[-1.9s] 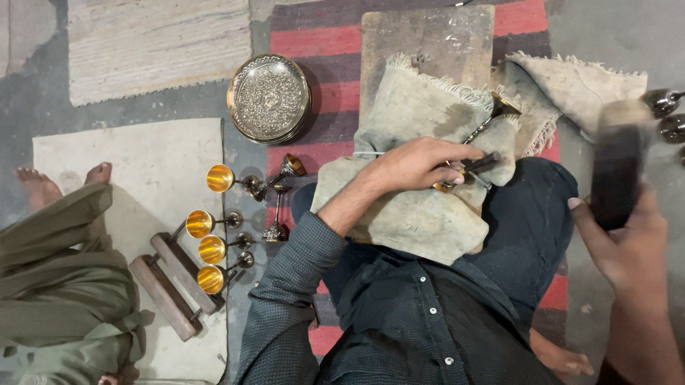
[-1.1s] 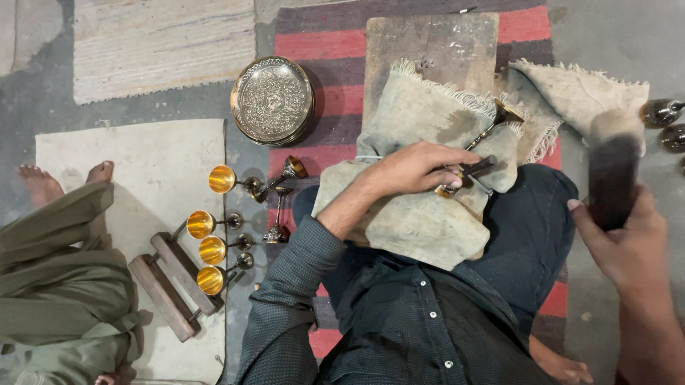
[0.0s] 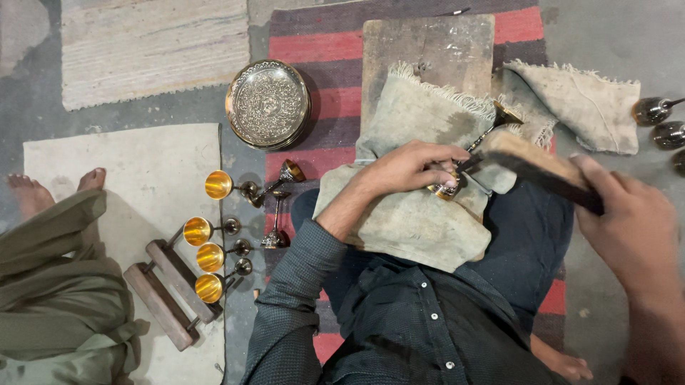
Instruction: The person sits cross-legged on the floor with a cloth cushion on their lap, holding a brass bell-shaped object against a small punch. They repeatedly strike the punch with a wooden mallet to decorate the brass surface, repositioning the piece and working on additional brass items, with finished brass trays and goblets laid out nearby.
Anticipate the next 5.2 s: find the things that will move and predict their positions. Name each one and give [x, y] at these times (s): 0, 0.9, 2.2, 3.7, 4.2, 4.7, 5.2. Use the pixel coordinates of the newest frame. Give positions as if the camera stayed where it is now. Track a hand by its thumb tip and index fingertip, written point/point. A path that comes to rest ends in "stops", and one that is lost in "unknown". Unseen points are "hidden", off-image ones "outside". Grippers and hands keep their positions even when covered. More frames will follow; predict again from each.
wooden mallet stick: [543, 171] [550, 159] [511, 88] [548, 192] [607, 187] [588, 196] [559, 196]
dark metal punch: [469, 163] [465, 155] [471, 159] [481, 164] stops
left hand: [453, 183]/[468, 156] [448, 178]/[462, 150] [463, 181]/[473, 149] [460, 183]/[482, 154] [463, 183]/[487, 156] stops
right hand: [582, 209]/[584, 166] [577, 193]/[584, 146] [499, 131]/[528, 110] [551, 211]/[574, 205] [549, 210]/[566, 211] [553, 217]/[575, 204] [554, 212]/[574, 207]

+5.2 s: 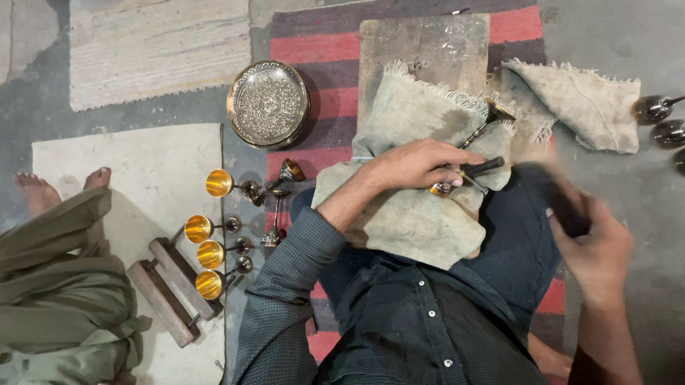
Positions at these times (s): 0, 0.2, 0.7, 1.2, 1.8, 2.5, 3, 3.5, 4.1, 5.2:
wooden mallet stick: [559, 195] [565, 192] [597, 198] [617, 203] [562, 189] [586, 184] [534, 179] [544, 181] [616, 184] [533, 184]
dark metal punch: [483, 167] [483, 168] [482, 169] [479, 170] [462, 160] [471, 165] [473, 163] stops
left hand: [463, 185]/[485, 158] [462, 186]/[486, 160] [460, 184]/[483, 161] [457, 184]/[482, 163] [454, 180]/[464, 148] [456, 183]/[471, 155] [456, 183]/[475, 155] [456, 183]/[474, 157] [456, 180]/[475, 155] [460, 181]/[481, 154]
right hand: [553, 211]/[574, 206] [553, 215]/[575, 209] [553, 213]/[576, 210] [553, 213]/[571, 216] [532, 231]/[568, 202] [532, 208]/[567, 177] [539, 208]/[559, 184] [540, 206]/[565, 187] [546, 205]/[570, 188] [536, 213]/[560, 199]

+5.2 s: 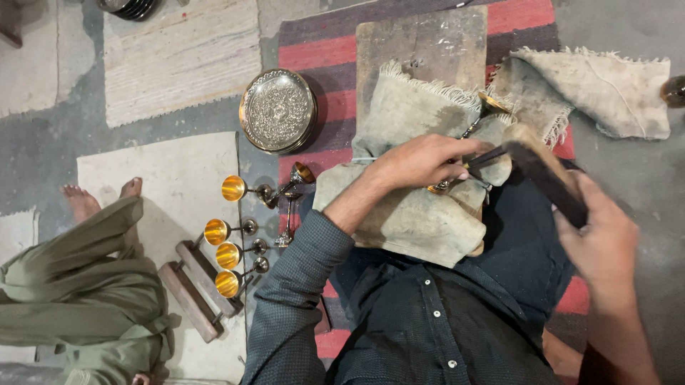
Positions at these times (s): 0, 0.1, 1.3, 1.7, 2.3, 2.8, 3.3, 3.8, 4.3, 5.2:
wooden mallet stick: [546, 176] [587, 178] [575, 167] [610, 224] [589, 295] [566, 306] stops
dark metal punch: [485, 157] [487, 156] [461, 142] [353, 173] [334, 207] [342, 232] [346, 242] [350, 249] [418, 246] [406, 219]
engraved brass goblet: [461, 142] [462, 141] [449, 162] [449, 162] [449, 162] [451, 155] [458, 147] [456, 216] [454, 291] [459, 296]
left hand: [467, 177]/[489, 148] [466, 177]/[487, 150] [456, 168]/[463, 132] [369, 189]/[358, 166] [342, 210]/[344, 208] [353, 220]/[349, 214] [359, 233]/[357, 227] [364, 239]/[362, 228] [418, 240]/[424, 222] [402, 230]/[406, 212]
right hand: [555, 207]/[580, 191] [556, 206]/[583, 187] [553, 212]/[580, 191] [585, 228]/[599, 235] [573, 282]/[601, 274] [439, 178]/[480, 138] [440, 160]/[490, 119] [486, 227]/[477, 205] [490, 300]/[475, 276] [551, 268]/[534, 231]

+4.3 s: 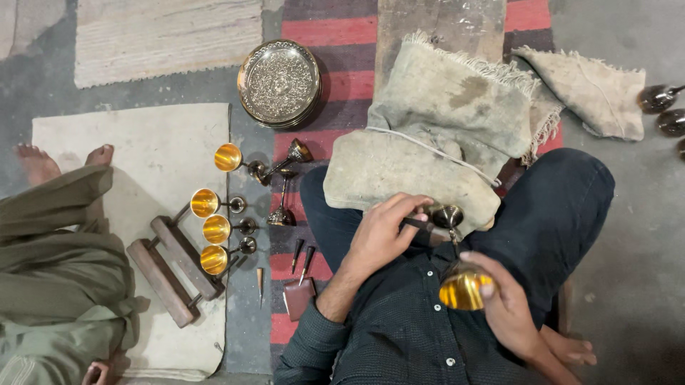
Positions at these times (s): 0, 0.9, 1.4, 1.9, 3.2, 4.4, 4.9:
wooden mallet stick: [563, 308] [563, 308] [563, 308] [563, 308] [615, 257] [594, 178] [549, 192]
dark metal punch: [422, 225] [413, 196] [448, 192] [457, 296] [461, 189] [476, 195] [471, 197]
engraved brass goblet: [459, 267] [464, 272] [463, 277] [451, 287] [459, 279] stops
left hand: [422, 219]/[429, 201] [409, 207]/[412, 190] [451, 208]/[448, 197] [462, 317]/[464, 285] [465, 210]/[467, 175] [465, 215]/[478, 182] [460, 216]/[470, 186]
right hand: [483, 283]/[467, 262] [540, 253]/[521, 222] [540, 287]/[570, 277] [485, 333]/[472, 295] [594, 257]/[607, 255] [569, 219]/[585, 187] [571, 224]/[572, 187]

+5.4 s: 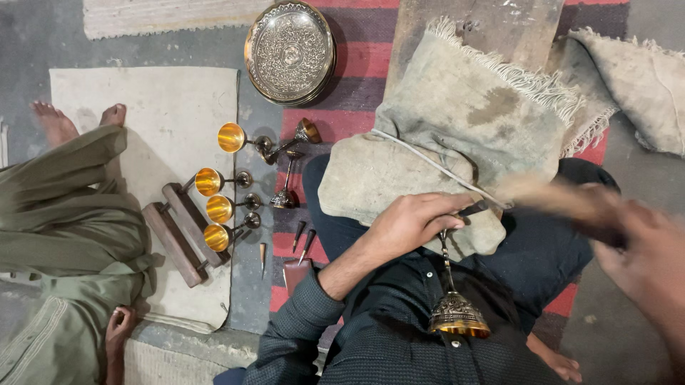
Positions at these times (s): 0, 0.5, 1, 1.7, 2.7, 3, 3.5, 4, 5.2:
wooden mallet stick: [562, 209] [561, 203] [533, 204] [528, 200] [486, 214] [489, 202] [467, 239] [477, 296] [490, 288]
dark metal punch: [472, 210] [459, 209] [447, 216] [435, 215] hidden hidden [413, 232] hidden [421, 288]
engraved brass goblet: [454, 295] [454, 296] [455, 297] [457, 295] [459, 296] [460, 297] [458, 295] [455, 274] [448, 290]
left hand: [464, 227]/[476, 197] [455, 226]/[460, 200] [449, 227]/[450, 209] [439, 224]/[438, 208] [427, 234]/[426, 216] [424, 226]/[430, 215] [434, 244]/[425, 226] [410, 302]/[415, 288] [418, 308]/[408, 298]
right hand: [589, 237]/[603, 185] [596, 233]/[587, 181] [598, 228]/[572, 172] [587, 208]/[551, 166] [561, 206]/[502, 171] [558, 202]/[499, 172] [551, 204]/[481, 172] [496, 329]/[490, 277] [480, 337]/[476, 295]

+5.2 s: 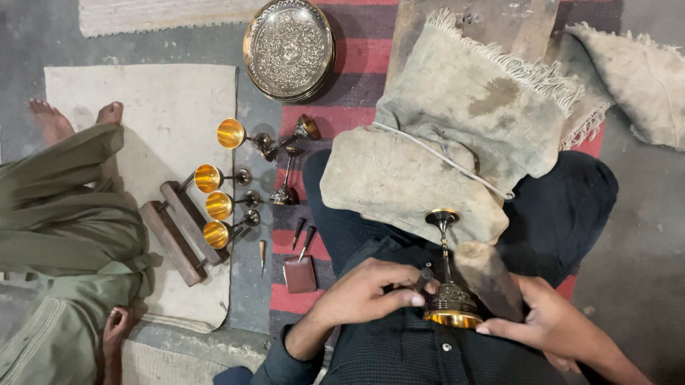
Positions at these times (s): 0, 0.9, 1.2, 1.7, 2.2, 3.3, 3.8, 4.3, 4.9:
wooden mallet stick: [490, 281] [587, 236] [623, 262] [582, 234] [580, 234] [573, 214] [568, 206] [569, 212] [527, 223]
dark metal punch: [422, 281] [501, 210] [506, 216] [503, 213] [493, 211] [473, 207] [464, 211] [450, 216] hidden
engraved brass goblet: [448, 283] [448, 289] [448, 288] [448, 286] [445, 286] [447, 288] [447, 290] [446, 293] [445, 299]
left hand: [420, 301]/[409, 292] [484, 225]/[510, 198] [482, 226]/[514, 205] [481, 223]/[511, 201] [476, 224]/[502, 198] [459, 222]/[476, 192] [454, 226]/[465, 199] [445, 227]/[452, 206] [433, 231]/[436, 214]
right hand: [481, 329]/[476, 289] [545, 264]/[562, 244] [560, 269]/[574, 259] [569, 258]/[588, 261] [570, 264]/[596, 247] [584, 239]/[600, 208] [585, 231]/[598, 193] [583, 227]/[598, 184] [598, 225]/[585, 182]

